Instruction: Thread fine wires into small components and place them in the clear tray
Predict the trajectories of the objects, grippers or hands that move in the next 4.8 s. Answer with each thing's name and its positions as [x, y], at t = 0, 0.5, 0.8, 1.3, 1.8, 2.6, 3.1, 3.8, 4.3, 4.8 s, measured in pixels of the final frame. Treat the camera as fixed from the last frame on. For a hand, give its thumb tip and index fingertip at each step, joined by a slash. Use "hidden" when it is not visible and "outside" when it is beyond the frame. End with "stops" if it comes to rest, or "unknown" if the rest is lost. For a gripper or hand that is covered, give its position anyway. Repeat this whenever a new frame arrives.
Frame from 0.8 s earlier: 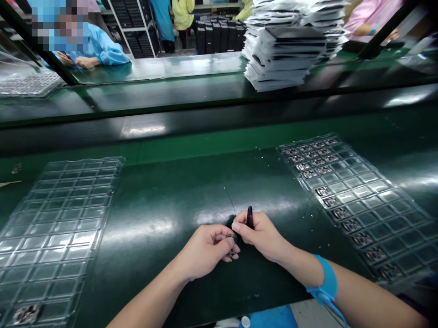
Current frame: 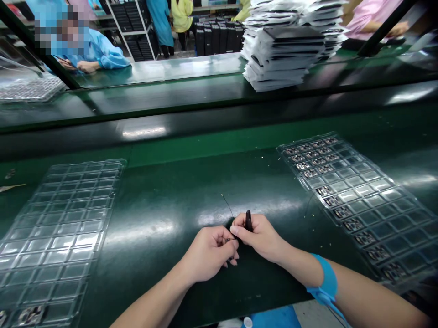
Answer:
black tweezers: [248, 222] [254, 225] [250, 231] [248, 231] [256, 210] [252, 214] [250, 220] [246, 229] [247, 215] [249, 213]
small component with fine wire: [231, 244] [230, 236] [227, 236] [230, 237] [235, 238] [128, 158] stops
small component with fine wire: [31, 315] [31, 315] [31, 315] [31, 315] [31, 315] [31, 315] outside [144, 268] [226, 240] [226, 236]
left hand: [238, 243]/[235, 250] [236, 228]/[241, 228] [234, 228]/[241, 226] [234, 228]/[244, 224] [228, 222]/[233, 215] [160, 243]/[161, 231] outside [139, 270]/[139, 255] [235, 231]/[229, 226] [233, 235]/[231, 229]
right hand: [231, 227]/[236, 237] [240, 224]/[242, 234] [238, 229]/[239, 240] [237, 227]/[237, 239] [243, 207]/[238, 217] [240, 215]/[237, 222] unknown

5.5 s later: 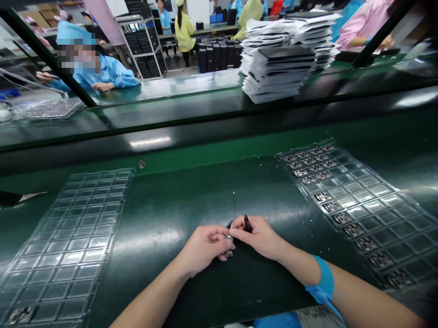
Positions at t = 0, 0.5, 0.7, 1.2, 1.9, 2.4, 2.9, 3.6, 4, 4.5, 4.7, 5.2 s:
black tweezers: [248, 225] [245, 228] [251, 222] [245, 238] [241, 240] [241, 242] [242, 240] [249, 235] [253, 230] stops
small component with fine wire: [228, 244] [228, 247] [225, 243] [217, 242] [219, 242] [219, 242] [220, 243] [220, 242] [221, 248] stops
left hand: [236, 243]/[236, 240] [236, 242]/[234, 247] [227, 234]/[225, 240] [219, 231]/[219, 236] [221, 232]/[222, 238] [221, 233]/[222, 238] [220, 232]/[222, 239] [220, 231]/[222, 238] [225, 233]/[227, 245] [225, 235]/[228, 249] stops
right hand: [230, 231]/[233, 236] [229, 233]/[231, 239] [236, 225]/[235, 231] [233, 240]/[229, 240] [231, 244]/[230, 248] [229, 245]/[229, 249] [229, 242]/[229, 248] [232, 242]/[234, 248] [236, 235]/[237, 240] stops

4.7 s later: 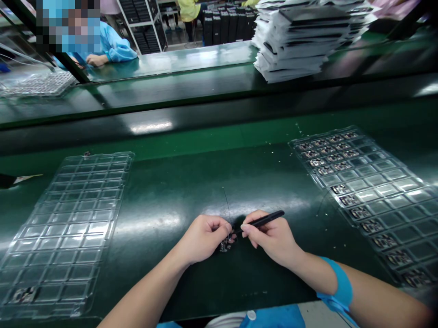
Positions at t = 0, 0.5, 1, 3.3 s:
black tweezers: [261, 221] [261, 221] [264, 224] [259, 206]
small component with fine wire: [227, 241] [227, 242] [229, 241] [177, 143]
left hand: [231, 225]/[234, 240] [231, 226]/[234, 241] [234, 225]/[236, 239] [185, 150]/[177, 145]
right hand: [243, 226]/[244, 229] [243, 225]/[243, 229] [250, 224]/[247, 231] [249, 206]/[242, 212]

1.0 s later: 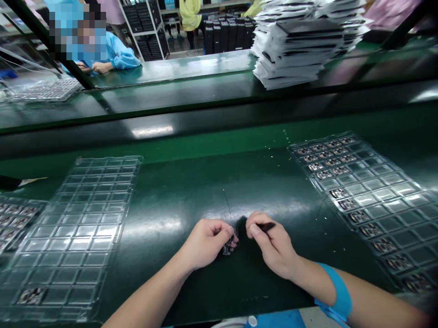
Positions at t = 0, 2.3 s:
black tweezers: [264, 228] [259, 209]
small component with fine wire: [229, 244] [179, 148]
left hand: [234, 229]/[237, 242] [187, 154]/[178, 150]
right hand: [250, 228]/[247, 234] [249, 210]/[242, 215]

